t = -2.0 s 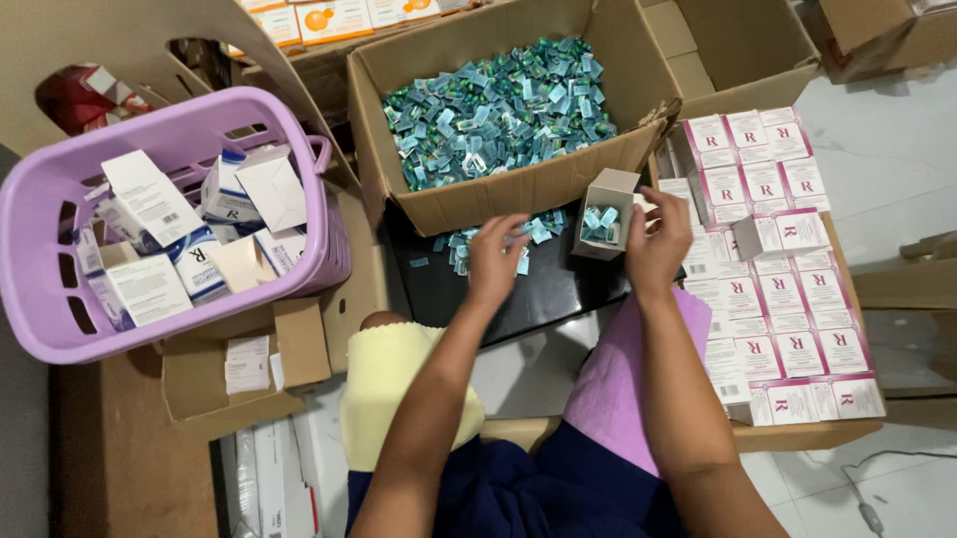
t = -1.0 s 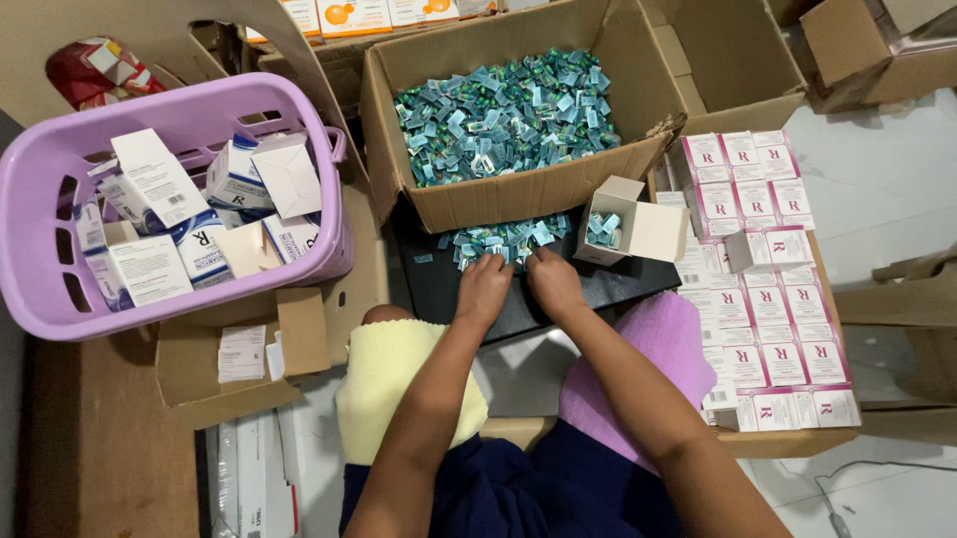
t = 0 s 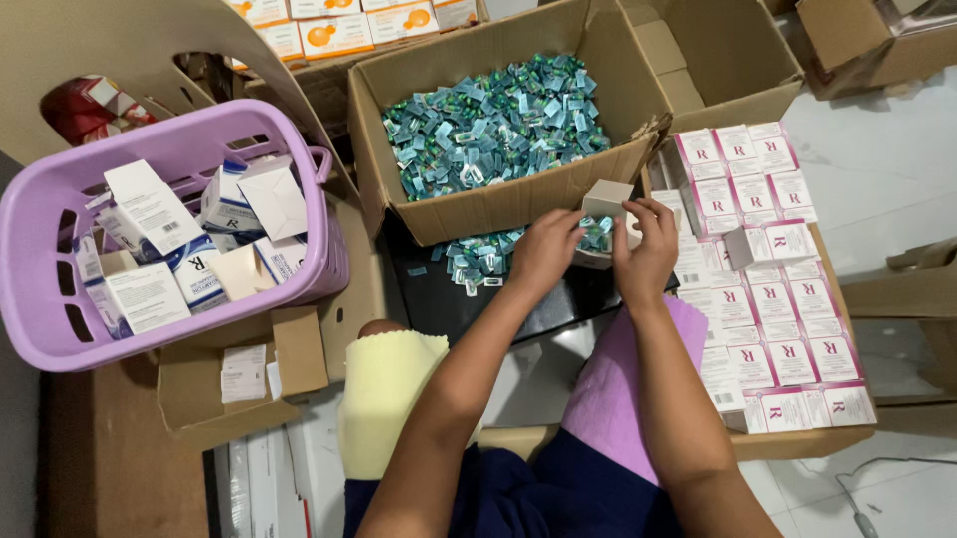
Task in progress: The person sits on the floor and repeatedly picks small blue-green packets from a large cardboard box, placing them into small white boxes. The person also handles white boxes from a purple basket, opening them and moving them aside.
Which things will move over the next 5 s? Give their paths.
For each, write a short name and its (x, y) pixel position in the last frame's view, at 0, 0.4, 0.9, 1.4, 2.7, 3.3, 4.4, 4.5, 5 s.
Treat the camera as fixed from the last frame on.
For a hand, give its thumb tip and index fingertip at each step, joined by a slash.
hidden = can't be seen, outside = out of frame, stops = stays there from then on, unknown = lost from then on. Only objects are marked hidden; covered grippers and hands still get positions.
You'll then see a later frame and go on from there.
left hand: (577, 228)/(576, 216) (487, 282)/(487, 281) (487, 286)/(490, 281) (553, 239)/(546, 231) (472, 284)/(471, 282) (534, 256)/(525, 247) (494, 274)/(497, 269) (494, 277)/(497, 269) (552, 239)/(547, 229)
right hand: (620, 219)/(627, 202) (533, 270)/(525, 262) (522, 281)/(520, 275) (607, 220)/(615, 203) (592, 232)/(591, 229) (631, 214)/(635, 203) (516, 280)/(516, 277) (518, 274)/(519, 272) (623, 214)/(626, 206)

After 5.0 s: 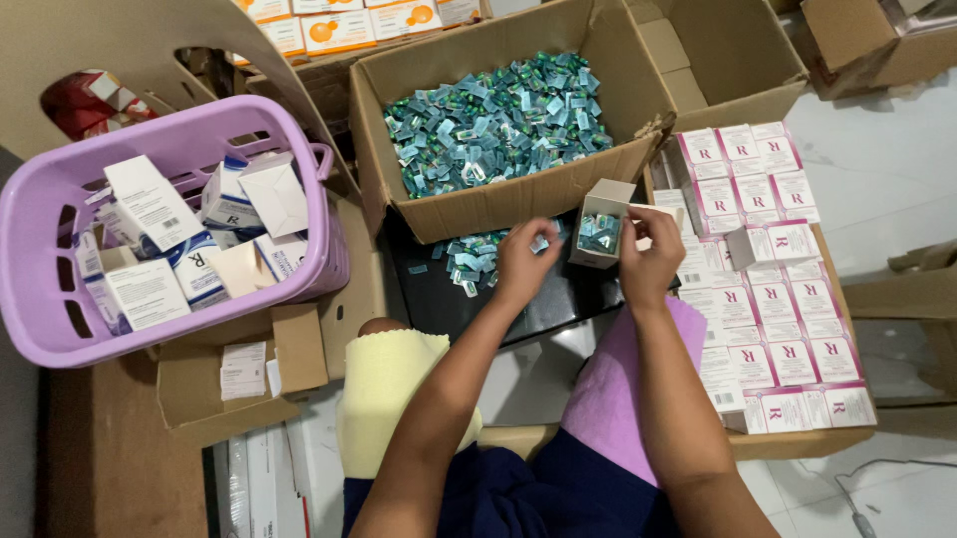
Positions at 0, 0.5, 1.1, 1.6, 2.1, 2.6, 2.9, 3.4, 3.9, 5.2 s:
left hand: (557, 243)/(552, 233) (517, 269)/(525, 259) (501, 285)/(504, 281) (567, 245)/(570, 222) (486, 296)/(483, 289) (514, 285)/(508, 279) (596, 234)/(588, 224) (488, 287)/(483, 278) (495, 288)/(497, 285) (536, 253)/(535, 248)
right hand: (628, 219)/(632, 211) (538, 271)/(536, 263) (605, 236)/(609, 218) (602, 234)/(601, 217) (532, 268)/(528, 260) (629, 224)/(629, 211) (649, 218)/(648, 206) (527, 262)/(525, 249) (520, 274)/(516, 259) (603, 232)/(601, 222)

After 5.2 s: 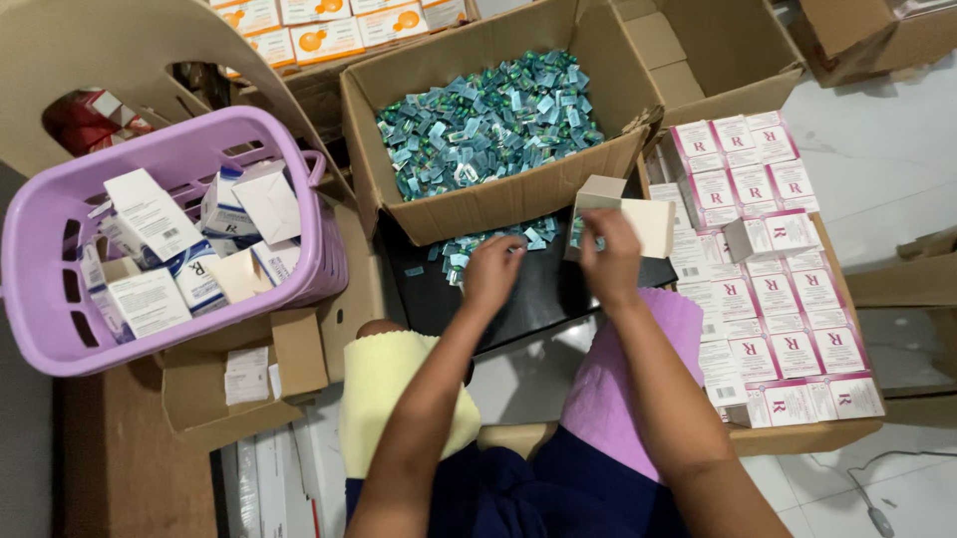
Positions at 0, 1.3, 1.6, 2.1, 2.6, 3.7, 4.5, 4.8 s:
blue-green packet: hidden (495, 279) (569, 220) hidden hidden hidden hidden hidden
left hand: (524, 251)/(523, 245) (498, 280)/(490, 274) (571, 223)/(571, 210) (473, 288)/(469, 272) (476, 281)/(471, 271) (480, 254)/(474, 243) (475, 277)/(477, 273) (465, 275)/(469, 271)
right hand: (588, 228)/(586, 218) (599, 224)/(605, 209) (622, 212)/(625, 199) (516, 257)/(517, 249) (520, 250)/(519, 243) (583, 242)/(581, 233) (530, 263)/(528, 258) (522, 263)/(523, 258)

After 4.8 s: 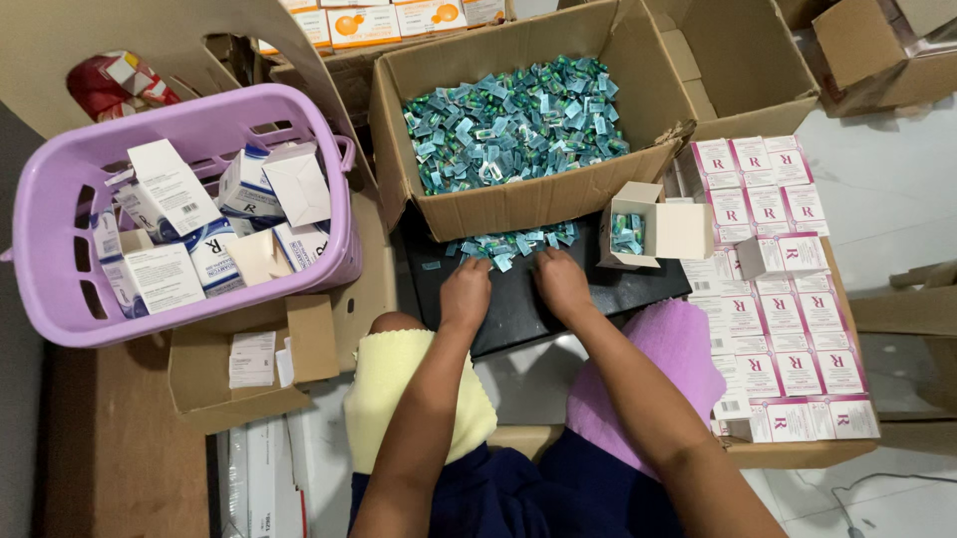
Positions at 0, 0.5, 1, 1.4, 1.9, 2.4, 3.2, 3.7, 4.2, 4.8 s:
left hand: (482, 273)/(485, 269) (561, 248)/(560, 236) (501, 271)/(498, 256) (503, 283)/(499, 264) (525, 252)/(522, 251) (566, 222)/(566, 217) (516, 286)/(511, 279) (599, 241)/(599, 228) (487, 261)/(485, 253) (514, 269)/(524, 251)
right hand: (540, 264)/(541, 260) (667, 219)/(673, 211) (553, 253)/(553, 245) (525, 261)/(524, 250) (644, 223)/(650, 212) (628, 230)/(626, 216) (603, 236)/(602, 221) (667, 218)/(672, 203) (559, 254)/(555, 240) (584, 242)/(579, 232)

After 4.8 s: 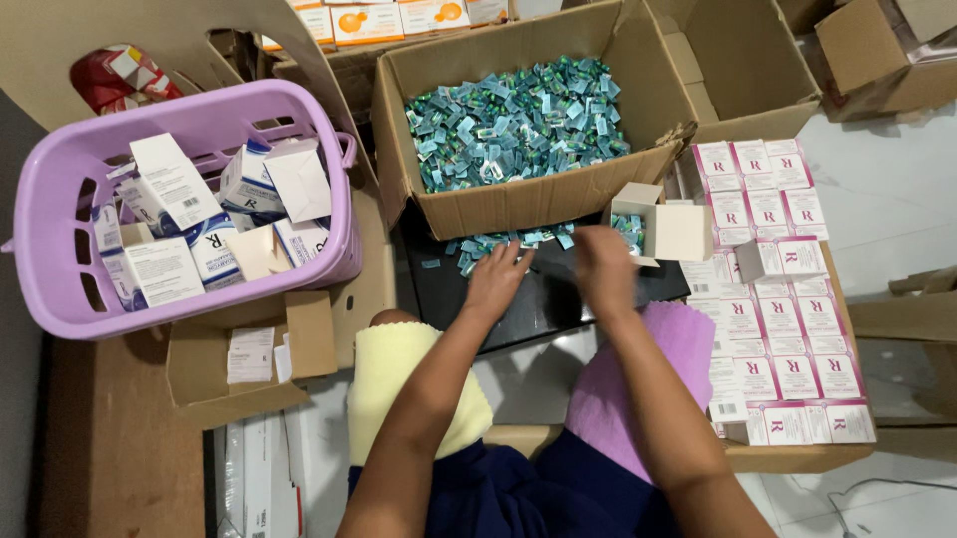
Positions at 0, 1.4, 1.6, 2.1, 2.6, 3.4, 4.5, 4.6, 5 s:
left hand: (514, 271)/(524, 253) (529, 282)/(528, 281) (527, 272)/(524, 266) (623, 237)/(621, 219) (477, 278)/(470, 273) (576, 264)/(567, 257) (484, 275)/(482, 273) (488, 281)/(484, 276) (503, 277)/(492, 277)
right hand: (583, 245)/(578, 235) (563, 253)/(562, 252) (606, 239)/(607, 228) (667, 224)/(668, 212) (525, 264)/(518, 248) (668, 216)/(677, 202) (506, 272)/(511, 265) (504, 269)/(507, 264) (614, 232)/(616, 230)

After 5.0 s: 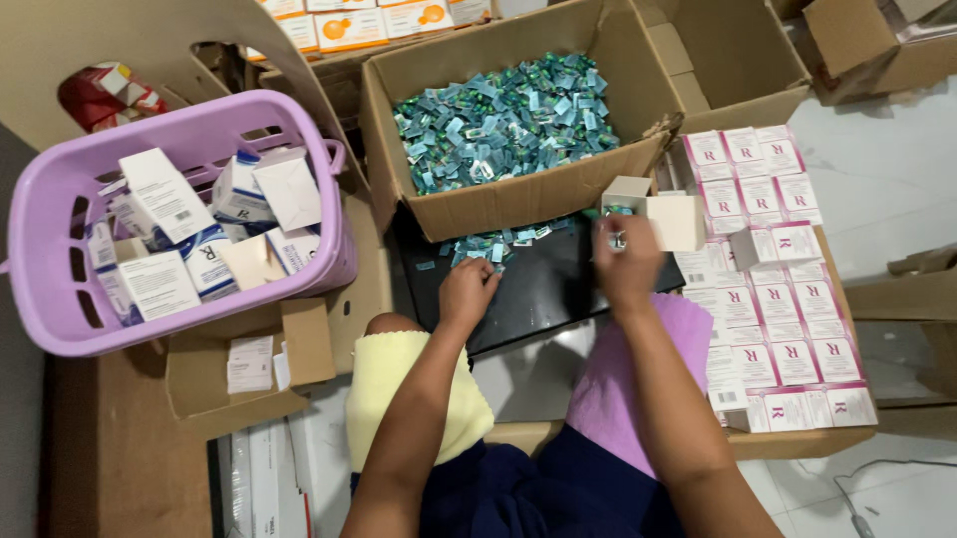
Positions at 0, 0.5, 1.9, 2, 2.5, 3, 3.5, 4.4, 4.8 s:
blue-green packet: hidden hidden (499, 254) (533, 243) hidden hidden hidden hidden hidden
left hand: (499, 275)/(489, 276) (598, 224)/(595, 211) (506, 252)/(499, 249) (541, 248)/(532, 245) (529, 252)/(525, 241) (494, 274)/(491, 274) (539, 269)/(533, 270) (485, 264)/(484, 262) (488, 263)/(485, 258)
right hand: (606, 226)/(608, 225) (643, 218)/(644, 203) (622, 228)/(627, 216) (641, 217)/(647, 205) (583, 235)/(579, 224) (513, 279)/(513, 269) (643, 227)/(650, 211) (510, 266)/(507, 253) (539, 253)/(535, 246)

